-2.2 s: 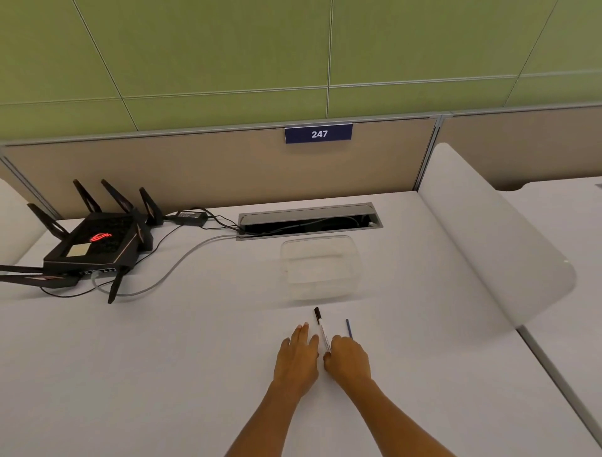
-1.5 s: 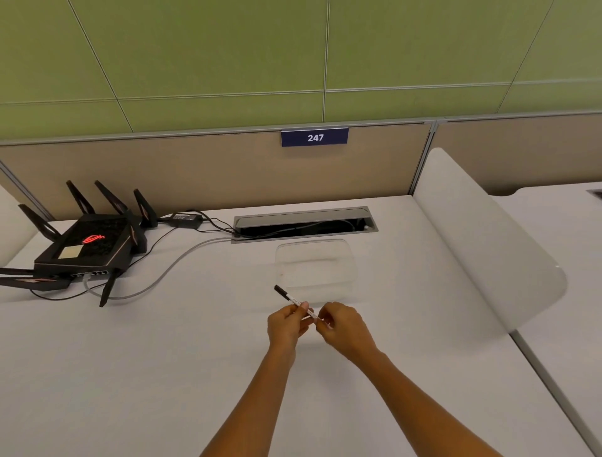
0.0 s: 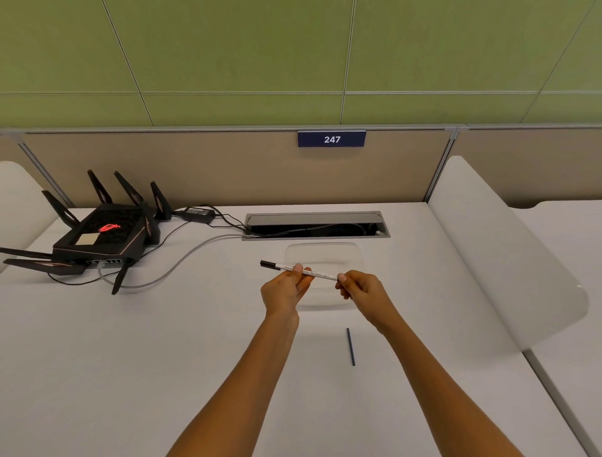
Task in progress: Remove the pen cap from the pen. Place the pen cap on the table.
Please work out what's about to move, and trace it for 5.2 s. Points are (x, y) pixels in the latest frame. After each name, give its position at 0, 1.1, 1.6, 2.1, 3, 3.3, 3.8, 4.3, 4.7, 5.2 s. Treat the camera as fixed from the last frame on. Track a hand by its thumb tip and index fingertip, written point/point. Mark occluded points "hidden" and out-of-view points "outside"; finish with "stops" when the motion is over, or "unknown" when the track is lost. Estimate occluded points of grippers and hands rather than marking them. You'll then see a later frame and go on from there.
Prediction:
white pen with black cap: (303, 272) (296, 271) (296, 271) (298, 271) (297, 267) (252, 265) (269, 295) (278, 301) (293, 309) (315, 320)
small black pen end cap: hidden hidden hidden hidden hidden (377, 277) (386, 327) (384, 331) stops
left hand: (300, 267)/(302, 270) (294, 267)/(297, 270) (294, 267)/(297, 270) (295, 266)/(298, 269) (285, 263)/(287, 266) (254, 260)/(257, 266) (272, 293)/(273, 295) (280, 300)/(282, 302) (298, 310)/(300, 308) (307, 323)/(296, 309)
right hand: (341, 276)/(335, 286) (333, 275)/(331, 278) (336, 271)/(330, 282) (335, 273)/(329, 284) (346, 269)/(341, 273) (391, 280)/(388, 282) (395, 331)/(394, 328) (393, 340)/(392, 335) (353, 327)/(355, 324) (315, 323)/(314, 320)

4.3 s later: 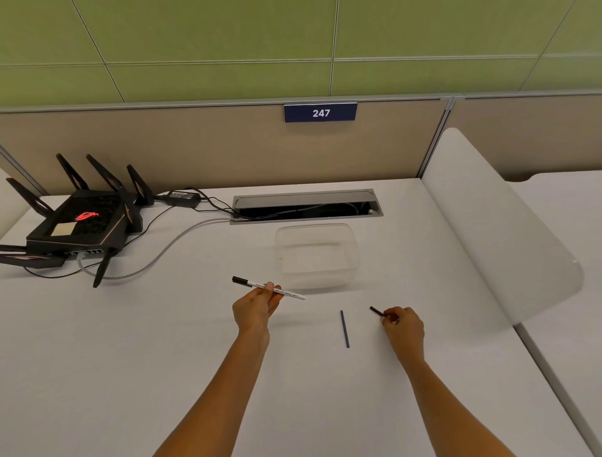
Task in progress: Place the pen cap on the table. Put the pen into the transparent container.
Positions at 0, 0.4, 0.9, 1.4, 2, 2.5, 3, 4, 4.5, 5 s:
white pen with black cap: (269, 288) (285, 295) (308, 305) (317, 307) (320, 271) (304, 289) (284, 309) (255, 313) (254, 307) (252, 301)
blue pen refill: hidden hidden hidden hidden (302, 325) (302, 325) (303, 323) (305, 318) (296, 255) (288, 262)
left hand: (271, 287)/(273, 288) (290, 296)/(292, 294) (299, 309)/(288, 295) (299, 341)/(285, 315) (302, 351)/(284, 319) (291, 313)/(285, 305) (284, 309)/(282, 307) (250, 311)/(251, 312) (249, 304)/(251, 304) (247, 299)/(249, 300)
right hand: (387, 320)/(386, 315) (346, 311)/(348, 307) (307, 308)/(307, 305) (307, 316)/(309, 320) (307, 288)/(312, 292) (300, 315)/(310, 321) (292, 333)/(307, 337) (310, 320)/(312, 320) (293, 256)/(298, 258) (286, 263)/(294, 259)

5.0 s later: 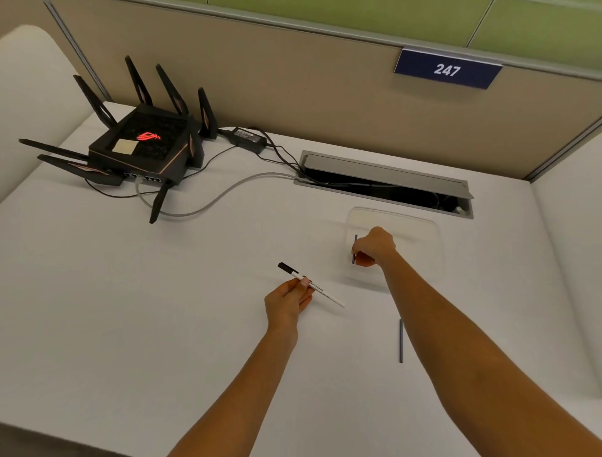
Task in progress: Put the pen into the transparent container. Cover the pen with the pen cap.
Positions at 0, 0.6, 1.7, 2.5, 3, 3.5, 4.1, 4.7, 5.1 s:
white pen with black cap: (310, 285) (312, 282) (339, 297) (350, 289) (356, 291) stops
small black pen end cap: (449, 341) (449, 341) (449, 341) hidden hidden hidden (446, 336) (417, 317) (417, 305)
blue pen refill: (401, 341) (401, 341) (404, 337) (411, 324) (412, 320) hidden hidden hidden hidden
left hand: (307, 281)/(306, 281) (307, 281)/(307, 279) (335, 295)/(334, 295) (345, 290)/(345, 289) (349, 292)/(350, 291) (356, 293)/(357, 295) stops
right hand: (353, 249)/(364, 248) (376, 232)/(382, 240) (400, 342)/(402, 344) (411, 328)/(407, 324) (413, 317)/(407, 312) (435, 283)/(421, 294) (451, 343)/(456, 341) (419, 324)/(419, 322) (422, 314)/(419, 311)

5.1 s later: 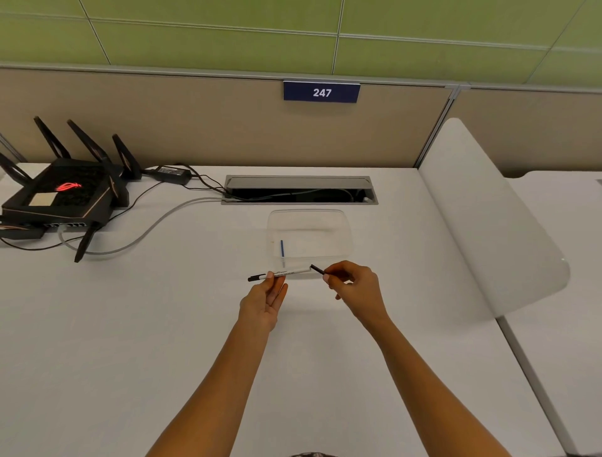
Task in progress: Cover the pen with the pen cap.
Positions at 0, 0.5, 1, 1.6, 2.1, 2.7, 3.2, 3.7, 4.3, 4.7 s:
white pen with black cap: (279, 274) (277, 275) (274, 274) (284, 275) (284, 275) (288, 275) (290, 274) stops
small black pen end cap: (319, 269) (318, 276) (316, 280) (321, 280) (321, 280) (327, 281) (328, 281) (330, 282) stops
right hand: (328, 277)/(325, 276) (328, 281)/(324, 278) (326, 283)/(321, 280) (323, 274)/(319, 282) (325, 280)/(323, 280) (331, 276)/(326, 286) (333, 279)/(330, 280) (333, 282)/(330, 280) (340, 275)/(332, 285) (340, 275)/(333, 286)

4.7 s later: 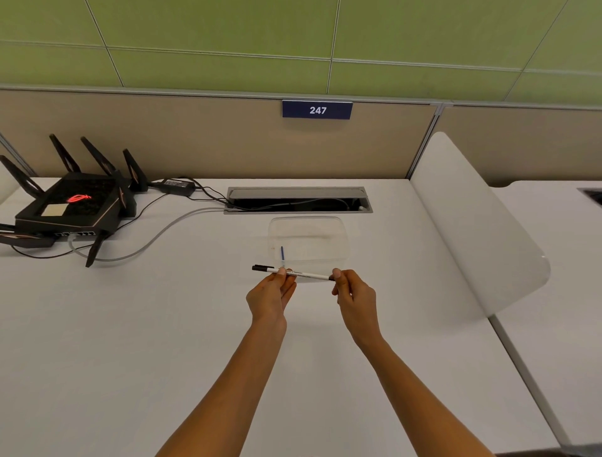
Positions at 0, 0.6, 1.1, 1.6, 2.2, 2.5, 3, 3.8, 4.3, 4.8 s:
white pen with black cap: (294, 273) (294, 273) (305, 276) (319, 281) (312, 277) (305, 280) (309, 286) (309, 308) stops
small black pen end cap: (332, 278) (331, 278) (344, 280) (359, 282) (350, 284) hidden hidden (312, 341) stops
left hand: (285, 274)/(286, 272) (286, 273)/(286, 273) (298, 274)/(299, 273) (313, 283)/(314, 280) (306, 276)/(309, 275) (300, 276)/(302, 277) (309, 286)/(309, 287) (309, 302)/(308, 302) (306, 301)/(304, 306) (304, 304)/(303, 311)
right hand: (338, 272)/(331, 283) (337, 277)/(333, 281) (350, 277)/(347, 280) (340, 279)/(361, 280) (342, 282)/(348, 283) (338, 293)/(339, 294) (317, 298)/(320, 297) (308, 311)/(309, 317) (307, 317)/(310, 327) (311, 319)/(313, 328)

